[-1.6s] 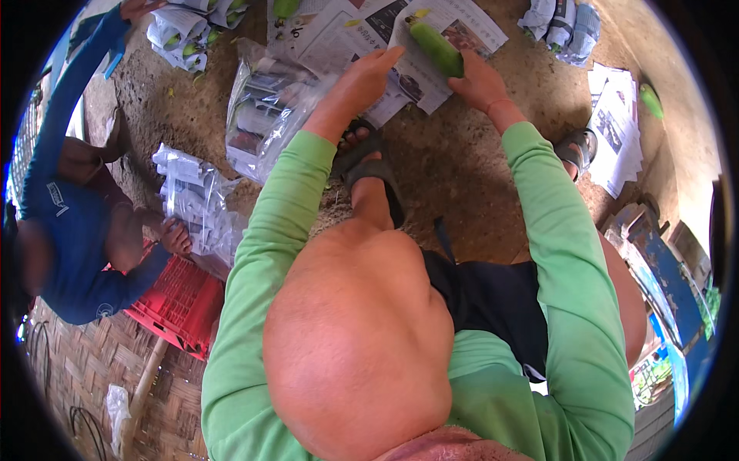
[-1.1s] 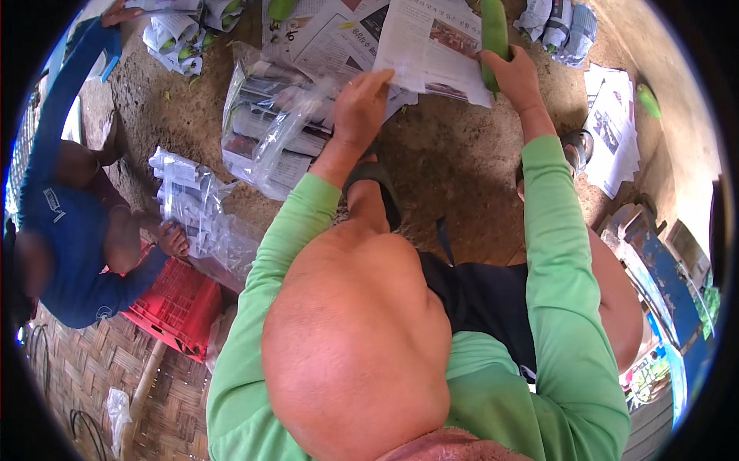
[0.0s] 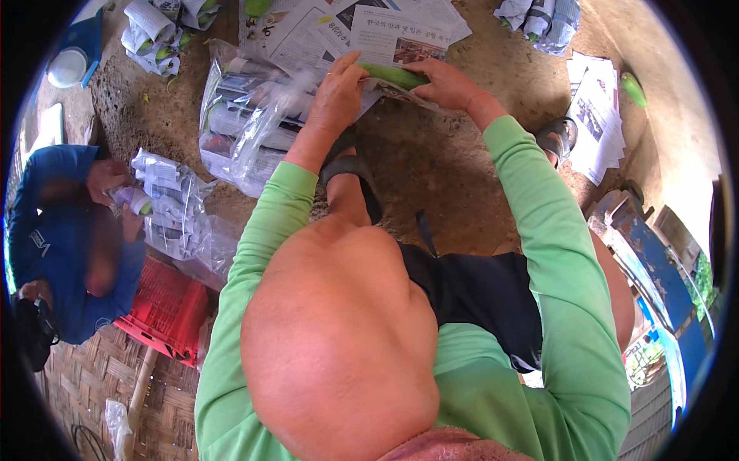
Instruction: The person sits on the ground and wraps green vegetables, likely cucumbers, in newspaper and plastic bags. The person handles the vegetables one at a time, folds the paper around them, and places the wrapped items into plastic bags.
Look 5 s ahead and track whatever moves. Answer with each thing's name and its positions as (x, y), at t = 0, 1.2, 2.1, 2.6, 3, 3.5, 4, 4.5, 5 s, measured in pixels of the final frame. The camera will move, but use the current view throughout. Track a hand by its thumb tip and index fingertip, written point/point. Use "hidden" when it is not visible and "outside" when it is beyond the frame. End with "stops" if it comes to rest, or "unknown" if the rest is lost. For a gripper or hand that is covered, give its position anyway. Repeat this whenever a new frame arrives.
newspaper sheet with reddish photo: (398, 55) (399, 38) (394, 157) (380, 93) (342, 99) (291, 64) hidden hidden hidden
clear plastic bag of wrapped gourds: (252, 121) (252, 121) (252, 121) (248, 112) (235, 111) (237, 111) (259, 112) stops
left hand: (363, 81)/(365, 73) (378, 58)/(384, 32) (378, 189)/(382, 155) (286, 125)/(270, 109) (299, 85)/(290, 79) (308, 77)/(294, 65) (288, 5)/outside outside (390, 85)/(361, 63)
right hand: (414, 91)/(406, 66) (403, 76)/(400, 57) (418, 170)/(401, 134) (413, 136)/(412, 114) (364, 132)/(366, 100) (314, 72)/(328, 68) (396, 101)/(390, 79) (388, 109)/(381, 84) (407, 99)/(404, 79)

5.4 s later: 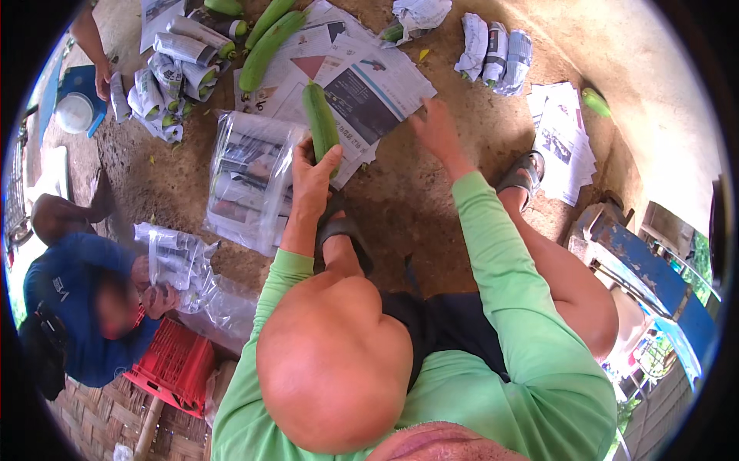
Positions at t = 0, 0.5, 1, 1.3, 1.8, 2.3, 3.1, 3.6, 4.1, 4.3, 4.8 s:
green gourd: (321, 124) (340, 127) (340, 131) (346, 127) (388, 135) (385, 129) hidden hidden hidden hidden hidden
newspaper sheet with dark panel: (372, 98) (369, 94) (375, 101) (388, 110) (368, 135) (365, 134) (416, 179) (406, 218) (374, 183) (365, 160) (329, 162)
left hand: (338, 147)/(319, 137) (357, 153)/(335, 142) (357, 155)/(335, 147) (361, 150)/(340, 141) (393, 160)/(372, 141) (377, 154)/(371, 150) (391, 177)/(391, 152) (375, 229)/(381, 208) (341, 192)/(326, 160) (291, 159)/(273, 147) (290, 147)/(285, 148)
right hand: (410, 117)/(422, 98) (411, 94)/(421, 74) (409, 93)/(418, 98) (429, 117)/(430, 121) (403, 178)/(411, 182) (390, 156)/(382, 147) (394, 177)/(391, 166) (412, 243)/(398, 222) (411, 208)/(404, 187) (401, 194)/(397, 176) (357, 190)/(354, 165)

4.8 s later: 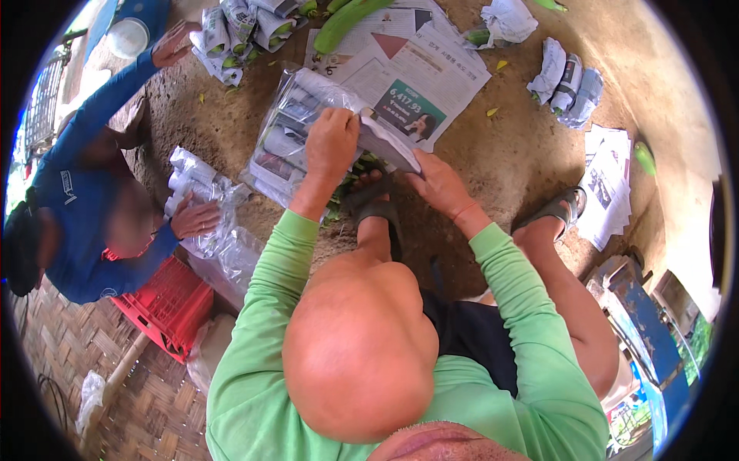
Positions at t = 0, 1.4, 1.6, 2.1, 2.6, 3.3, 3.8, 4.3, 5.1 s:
long green gourd: (350, 20) (361, 10) (353, 11) (416, 103) (417, 115) (412, 105) (443, 97) (461, 102) (469, 77)
newspaper sheet with teal advert: (425, 95) (425, 95) (425, 95) (437, 87) (433, 89) (477, 100) (452, 103) (439, 93) (430, 87)
clear plastic bag of wrapped gourds: (300, 138) (322, 136) stops
left hand: (355, 117)/(349, 116) (350, 38)/(328, 20) (343, 35)/(321, 23) (422, 129)/(421, 132) (422, 138)/(420, 139) (419, 132)/(417, 132) (441, 124)/(431, 114) (449, 130)/(438, 109) (428, 108)/(422, 98)
right hand: (409, 177)/(412, 153) (422, 177)/(424, 170) (432, 173)/(434, 166) (472, 86)/(482, 74) (469, 78)/(480, 69) (485, 156)/(485, 153) (456, 154)/(459, 153) (449, 152)/(456, 150) (447, 118)/(437, 102)

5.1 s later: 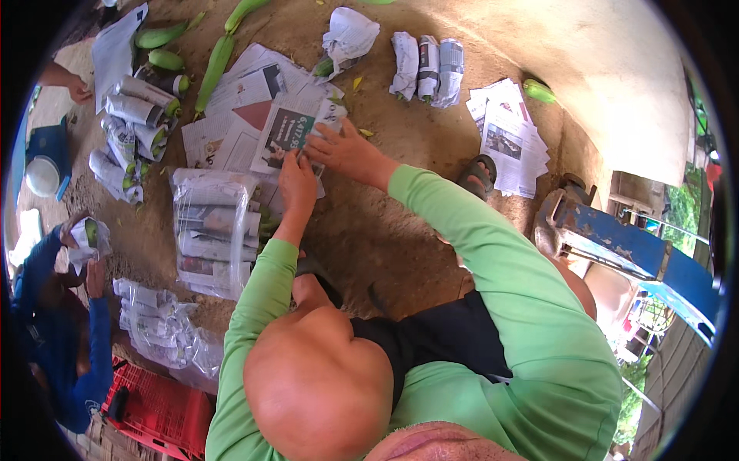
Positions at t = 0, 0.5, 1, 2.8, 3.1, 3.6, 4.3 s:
newspaper sheet with teal advert: (298, 138) (362, 188) (343, 240) (234, 214) hidden hidden hidden
newspaper-wrapped gourd: hidden hidden hidden hidden (105, 178) (105, 178) (93, 202)
newspaper-wrapped gourd: (148, 93) (148, 93) (148, 93) (148, 93) (148, 93) (148, 93) (155, 106)
left hand: (307, 156)/(300, 149) (340, 209)/(349, 179) (340, 262)/(341, 236) (241, 252)/(235, 253) (200, 218)/(197, 219) (129, 110)/(106, 126) (103, 198)/(105, 203)
right hand: (326, 158)/(311, 148) (357, 220)/(351, 200) (366, 245)/(358, 222) (249, 244)/(239, 228) (263, 246)/(251, 224) (205, 129)/(204, 111) (180, 122)/(185, 118)

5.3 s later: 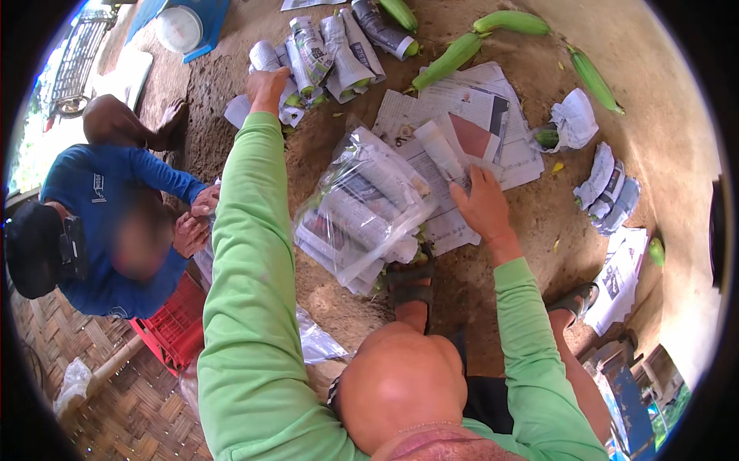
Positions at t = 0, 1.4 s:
newspaper-wrapped gourd: (445, 156) (497, 209)
newspaper-wrapped gourd: (268, 65) (460, 194)
left hand: (288, 66)/(263, 80) (312, 49)/(275, 59)
right hand: (456, 193)/(472, 168) (480, 215)/(498, 194)

